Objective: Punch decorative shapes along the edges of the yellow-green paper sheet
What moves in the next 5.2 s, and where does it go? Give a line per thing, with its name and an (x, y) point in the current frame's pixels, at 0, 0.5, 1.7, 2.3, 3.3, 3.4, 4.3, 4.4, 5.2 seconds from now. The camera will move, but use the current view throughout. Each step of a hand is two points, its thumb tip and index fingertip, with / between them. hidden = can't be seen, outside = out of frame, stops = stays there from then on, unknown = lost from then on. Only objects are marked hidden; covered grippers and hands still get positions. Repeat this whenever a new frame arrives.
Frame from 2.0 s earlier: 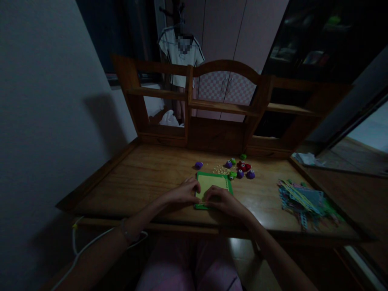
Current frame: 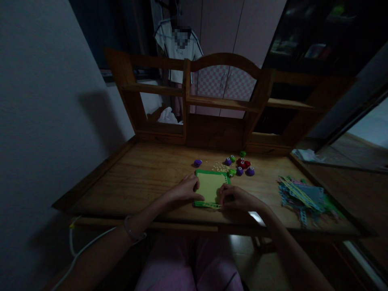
punched yellow-green paper strip: (212, 205) (211, 199) (228, 206) (270, 182) (285, 190) (286, 191) (286, 191) (286, 191) hidden
left hand: (203, 201)/(198, 189) (203, 200)/(198, 190) (203, 200)/(198, 190) (204, 200)/(198, 190) (222, 204)/(220, 194) (223, 203)/(220, 198) (204, 185)/(211, 181) (202, 185)/(210, 181) (207, 200)/(204, 199)
right hand: (223, 211)/(220, 206) (221, 206)/(220, 203) (240, 214)/(240, 212) (271, 189)/(269, 189) (281, 194)/(280, 186) (278, 194)/(274, 188) (229, 204)/(229, 185) (231, 201)/(223, 189) (222, 202)/(220, 202)

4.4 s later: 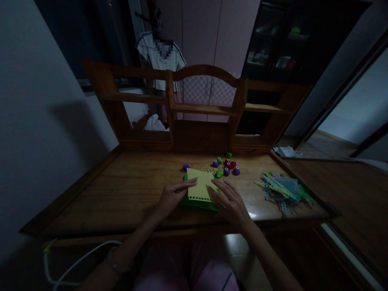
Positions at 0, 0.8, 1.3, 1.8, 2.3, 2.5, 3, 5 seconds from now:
left hand: (189, 188)/(196, 184) (195, 202)/(192, 202) (197, 199)/(195, 201) (197, 198)/(195, 200) (197, 200)/(196, 201) (195, 201)/(192, 200) (191, 202)/(189, 199) (186, 202)/(190, 194)
right hand: (217, 201)/(209, 189) (210, 203)/(208, 202) (207, 200)/(208, 200) (207, 200)/(209, 199) (207, 200)/(209, 199) (207, 200)/(208, 199) (207, 200)/(208, 198) (211, 209)/(202, 198)

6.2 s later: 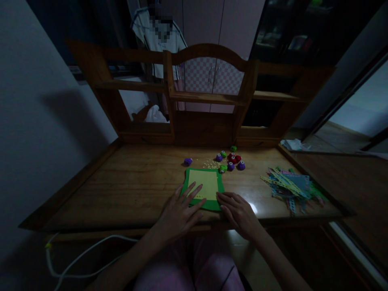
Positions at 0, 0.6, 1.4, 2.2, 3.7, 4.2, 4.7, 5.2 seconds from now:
left hand: (201, 214)/(208, 200) (183, 215)/(190, 200) (183, 217)/(188, 201) (208, 230)/(211, 204) (202, 232)/(202, 204) (203, 230)/(202, 202) (189, 226)/(188, 201) (188, 227)/(186, 201)
right hand: (224, 208)/(216, 199) (221, 204)/(214, 199) (218, 209)/(209, 202) (223, 218)/(216, 202) (225, 213)/(218, 205) (212, 218)/(203, 209) (225, 216)/(217, 209) (228, 214)/(222, 207)

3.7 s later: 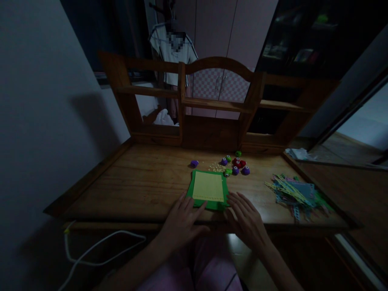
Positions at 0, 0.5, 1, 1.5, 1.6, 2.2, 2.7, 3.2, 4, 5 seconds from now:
left hand: (207, 229)/(207, 203) (208, 228)/(207, 201) (195, 224)/(195, 199) (194, 224)/(192, 200) (193, 224)/(193, 200) (185, 182)/(187, 182) (194, 187)/(195, 184) (192, 192)/(195, 184) (193, 195)/(195, 185) (194, 197)/(195, 185)
right hand: (229, 213)/(223, 204) (216, 217)/(208, 208) (229, 216)/(222, 209) (232, 214)/(226, 207) (232, 209)/(227, 202) (204, 202)/(205, 193) (206, 198)/(209, 195) (196, 200)/(195, 195) (193, 197)/(192, 197) (197, 199)/(196, 197)

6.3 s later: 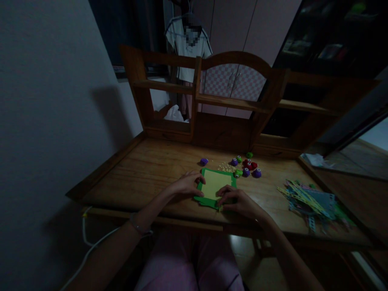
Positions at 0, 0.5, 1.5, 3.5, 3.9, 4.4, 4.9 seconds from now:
punched yellow-green paper strip: (218, 205) (219, 204) (222, 215) (298, 195) hidden hidden hidden
left hand: (203, 197)/(204, 183) (207, 200)/(213, 189) (218, 221)/(221, 200) (219, 217)/(226, 201) (220, 212)/(221, 197) (215, 195)/(216, 200) (214, 195)/(216, 198)

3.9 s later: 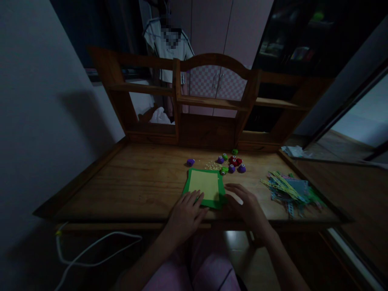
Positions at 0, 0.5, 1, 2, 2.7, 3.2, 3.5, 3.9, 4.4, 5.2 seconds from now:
left hand: (206, 210)/(207, 195) (199, 194)/(202, 199) (199, 194)/(202, 197) (191, 191)/(193, 192) (189, 195)/(190, 197) (189, 196)/(191, 198) (189, 197)/(192, 198) (189, 195)/(194, 195) stops
right hand: (230, 195)/(225, 189) (212, 199)/(213, 199) (215, 199)/(214, 200) (212, 199)/(212, 200) stops

